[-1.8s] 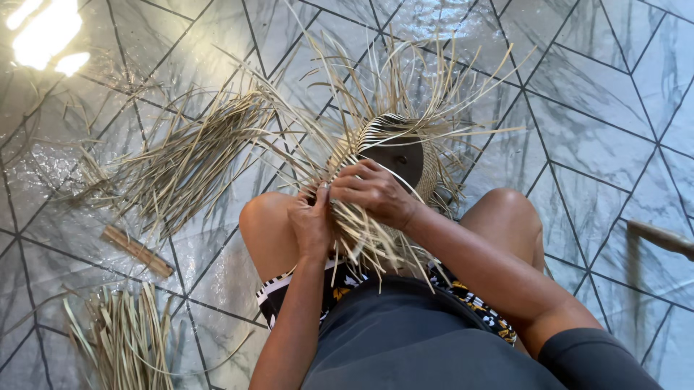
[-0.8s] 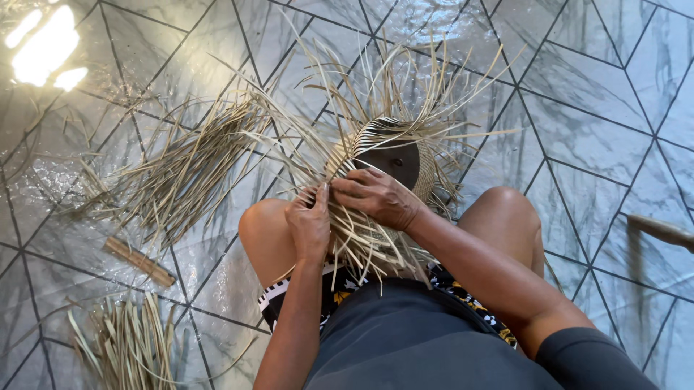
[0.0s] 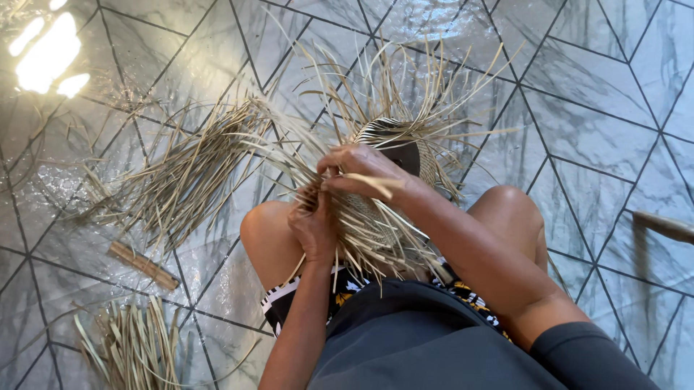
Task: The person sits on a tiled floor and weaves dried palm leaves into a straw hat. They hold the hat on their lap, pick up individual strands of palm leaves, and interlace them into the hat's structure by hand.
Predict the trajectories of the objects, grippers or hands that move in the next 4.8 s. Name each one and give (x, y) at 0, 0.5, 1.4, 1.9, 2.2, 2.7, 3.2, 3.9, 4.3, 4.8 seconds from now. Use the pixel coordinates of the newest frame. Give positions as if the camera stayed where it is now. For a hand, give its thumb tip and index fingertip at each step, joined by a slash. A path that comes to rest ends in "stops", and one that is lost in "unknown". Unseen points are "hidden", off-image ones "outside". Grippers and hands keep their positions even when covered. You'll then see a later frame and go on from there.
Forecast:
left hand: (325, 183)/(329, 205) (328, 182)/(330, 184) (329, 184)/(333, 192) (329, 186)/(330, 183) (333, 180)/(331, 178) (329, 179)/(330, 182) (329, 183)/(327, 195) (333, 176)/(331, 177) (335, 173)/(333, 177) (331, 176)/(328, 194)
right hand: (326, 183)/(324, 175) (343, 207)/(339, 199) (313, 173)/(318, 174) (325, 181)/(328, 179) (348, 199)/(341, 193) (344, 189)/(339, 187) (307, 160)/(309, 155) (339, 181)/(343, 183) (348, 186)/(342, 183) (322, 159)/(324, 163)

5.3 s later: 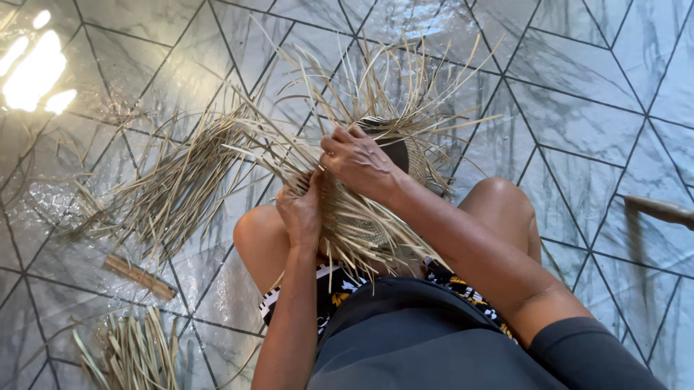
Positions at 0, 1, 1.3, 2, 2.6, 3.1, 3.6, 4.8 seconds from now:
left hand: (321, 168)/(316, 172) (323, 174)/(315, 187) (318, 174)/(310, 193) (317, 175)/(309, 190) (321, 169)/(312, 180) (268, 183)/(267, 189) (200, 311)/(180, 309) (192, 212)/(192, 203)
right hand: (327, 163)/(327, 161) (368, 214)/(364, 209) (418, 241)/(416, 237) (441, 253)/(437, 254) (431, 266)/(431, 260) (534, 169)/(518, 156) (376, 152)/(380, 107) (481, 229)/(476, 220)

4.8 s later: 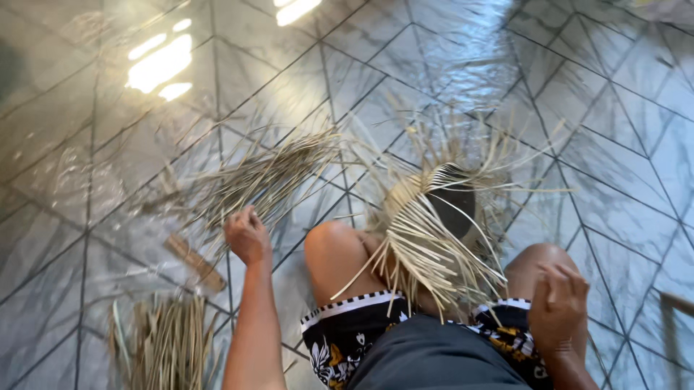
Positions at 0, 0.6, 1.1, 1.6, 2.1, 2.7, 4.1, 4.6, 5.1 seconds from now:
left hand: (250, 215)/(253, 206) (238, 177)/(239, 176) (260, 237)/(261, 230) (426, 295)/(431, 288) (224, 202)/(215, 189) (267, 189)/(271, 181) (264, 227)/(259, 220) (259, 230)/(257, 225) (251, 221)/(251, 216)
right hand: (543, 272)/(538, 263) (567, 305)/(565, 298) (573, 274)/(571, 263) (467, 279)/(462, 268) (568, 269)/(570, 263) stops

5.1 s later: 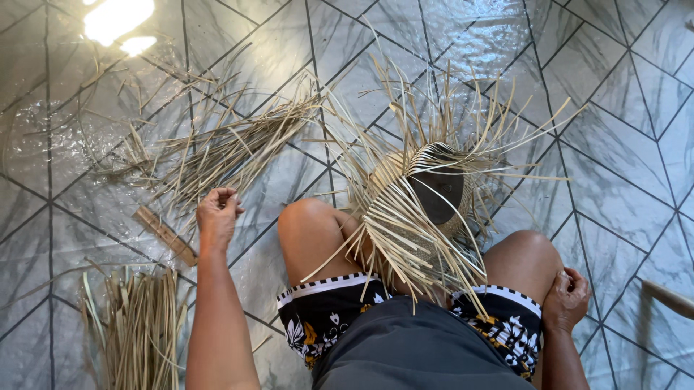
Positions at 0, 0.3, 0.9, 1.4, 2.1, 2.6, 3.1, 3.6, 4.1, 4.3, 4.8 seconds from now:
dried palm leaf strand: hidden (224, 159) (140, 176) (199, 196) (216, 189) (213, 185) (238, 205) (439, 299) (457, 237) (447, 243) (461, 216)
long pale palm leaf strand: hidden (230, 120) (218, 113) (164, 142) (210, 179) (207, 174) (215, 176) (223, 202) stops
left hand: (235, 198)/(235, 193) (227, 193)/(226, 189) (217, 184)/(212, 180) (227, 183)/(226, 181) (246, 223)/(221, 213) (255, 220)/(255, 218) (265, 243)/(261, 246) (404, 303)/(406, 291) (388, 280)/(389, 285) (368, 283)/(370, 296) (383, 263)/(390, 268)
right hand: (565, 275)/(567, 270) (564, 273)/(567, 269) (563, 274)/(566, 270) (563, 273)/(566, 269) (563, 274)/(566, 270) (563, 275)/(566, 271) (511, 239)/(504, 230) (442, 289)/(436, 292) (517, 205)/(511, 205) (544, 197)/(534, 198) (576, 182)/(567, 183)

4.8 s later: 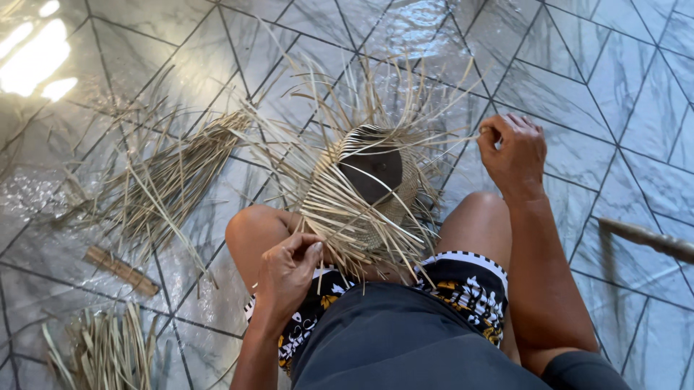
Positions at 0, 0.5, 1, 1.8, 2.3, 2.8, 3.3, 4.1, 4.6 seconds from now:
partly woven straw hat: (363, 191) (363, 191) (363, 191) (363, 191) (363, 191) (358, 199) (356, 201) (350, 199) (350, 199)
dried palm leaf strand: (388, 188) (343, 209) (359, 200) (371, 151) (361, 175) (298, 209) (291, 214) (352, 177) (376, 208)
left hand: (319, 247)/(327, 251) (311, 221)/(318, 221) (316, 224)/(318, 223) (222, 131)/(226, 119) (149, 172)/(150, 164) (240, 227)/(281, 226) (229, 234)/(273, 223) (349, 205)/(348, 191) (373, 237)/(375, 236)
right hand: (491, 135)/(483, 137) (368, 198)/(363, 199) (395, 186)/(391, 188) (469, 150)/(461, 148) (378, 171)/(376, 176) (317, 190)/(321, 190) (321, 190)/(324, 193) (362, 142)/(361, 134) (388, 129)/(388, 124)

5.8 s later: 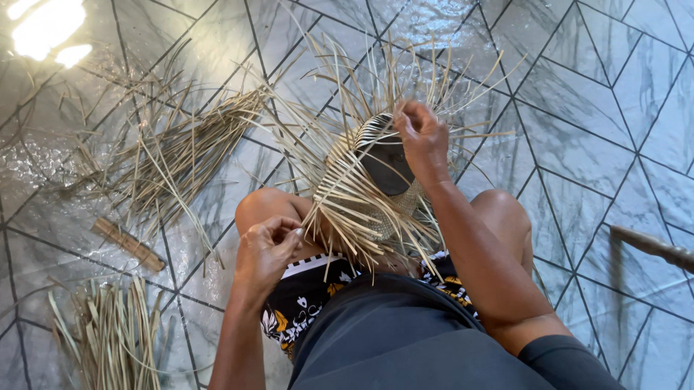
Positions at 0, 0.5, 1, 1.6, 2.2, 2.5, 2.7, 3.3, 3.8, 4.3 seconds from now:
dried palm leaf strand: (347, 172) (320, 184) (311, 208) (298, 230) (310, 202) (312, 197) stops
left hand: (299, 236)/(305, 232) (298, 198)/(301, 199) (291, 174)/(322, 199) (286, 232)/(291, 240) (307, 207)/(303, 199) (308, 198)/(311, 193) (304, 196)/(312, 193) (315, 188)/(313, 185) stops
right hand: (398, 113)/(403, 106) (353, 164)/(358, 166) (340, 180)/(342, 180) (326, 181)/(325, 177) (324, 186)/(327, 182) (327, 183)/(330, 180) (326, 181)/(330, 178) (330, 176)/(331, 174) (346, 171)/(356, 173) (343, 179)/(363, 178)

